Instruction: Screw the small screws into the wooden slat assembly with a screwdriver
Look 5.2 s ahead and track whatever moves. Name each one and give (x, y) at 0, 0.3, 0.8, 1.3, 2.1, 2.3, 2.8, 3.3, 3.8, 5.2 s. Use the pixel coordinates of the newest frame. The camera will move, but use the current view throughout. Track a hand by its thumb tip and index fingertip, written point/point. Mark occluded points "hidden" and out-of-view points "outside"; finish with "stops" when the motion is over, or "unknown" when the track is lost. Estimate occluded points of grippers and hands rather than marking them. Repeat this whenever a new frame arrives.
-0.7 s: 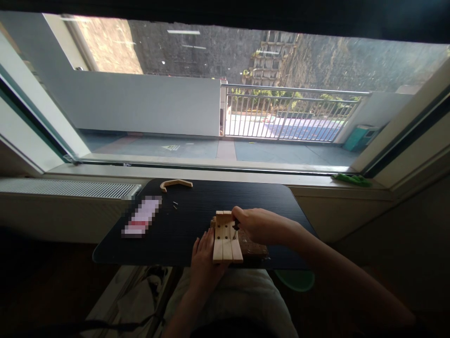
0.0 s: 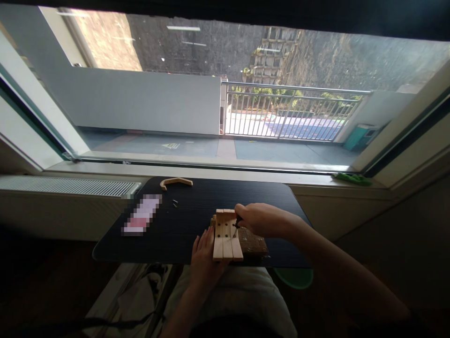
right hand: (239, 224)/(240, 221) (237, 224)/(239, 220) (233, 225)/(237, 222) (230, 222)/(239, 220) (226, 219)/(234, 218) (226, 219)/(225, 216) (235, 221)/(235, 221) (231, 220)/(232, 220) (229, 219)/(230, 221) (227, 220)/(233, 221)

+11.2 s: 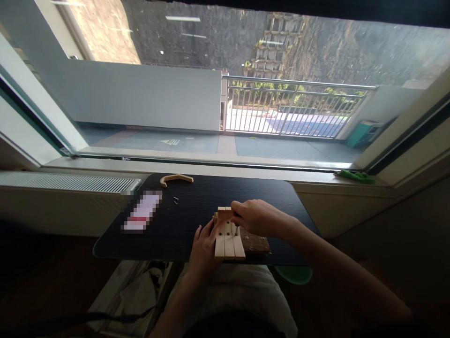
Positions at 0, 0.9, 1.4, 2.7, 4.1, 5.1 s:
left hand: (220, 246)/(221, 221) (221, 247)/(220, 220) (221, 245)/(219, 220) (219, 246)/(222, 234) (218, 245)/(222, 234) (222, 246)/(235, 230)

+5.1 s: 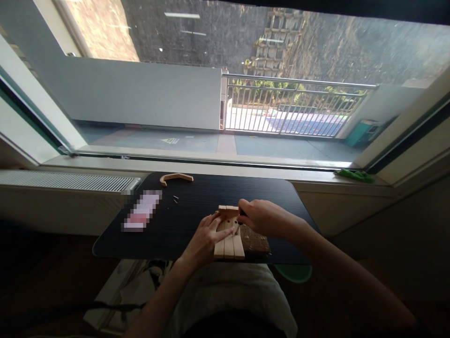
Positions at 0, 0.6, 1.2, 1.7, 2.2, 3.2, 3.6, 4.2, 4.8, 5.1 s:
left hand: (223, 245)/(235, 230) (227, 246)/(235, 230) (227, 245)/(228, 225) (227, 242)/(225, 219) stops

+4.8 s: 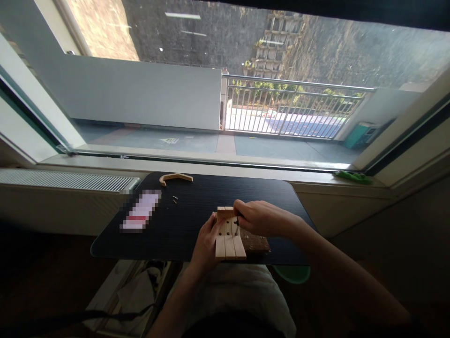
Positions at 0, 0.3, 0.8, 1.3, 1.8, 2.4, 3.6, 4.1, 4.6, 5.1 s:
right hand: (238, 218)/(239, 217) (236, 218)/(238, 216) (235, 218)/(240, 216) (233, 216)/(241, 215) (232, 215)/(240, 215) (236, 218)/(236, 217) (237, 217)/(240, 217) (235, 219)/(241, 217) (234, 219)/(246, 220) (228, 213)/(237, 214)

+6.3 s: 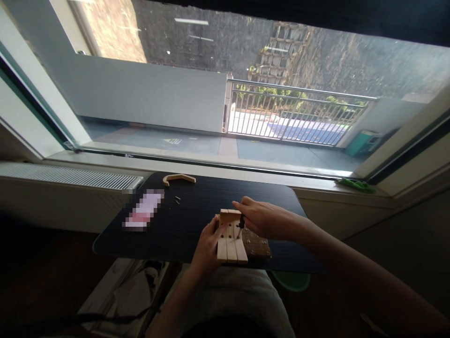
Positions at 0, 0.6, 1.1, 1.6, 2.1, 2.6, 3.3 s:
right hand: (242, 218)/(232, 207) (247, 218)/(243, 222) (240, 221)/(242, 221) (238, 220)/(244, 219) (233, 216)/(244, 216) (228, 214)/(240, 220) (227, 211)/(241, 220)

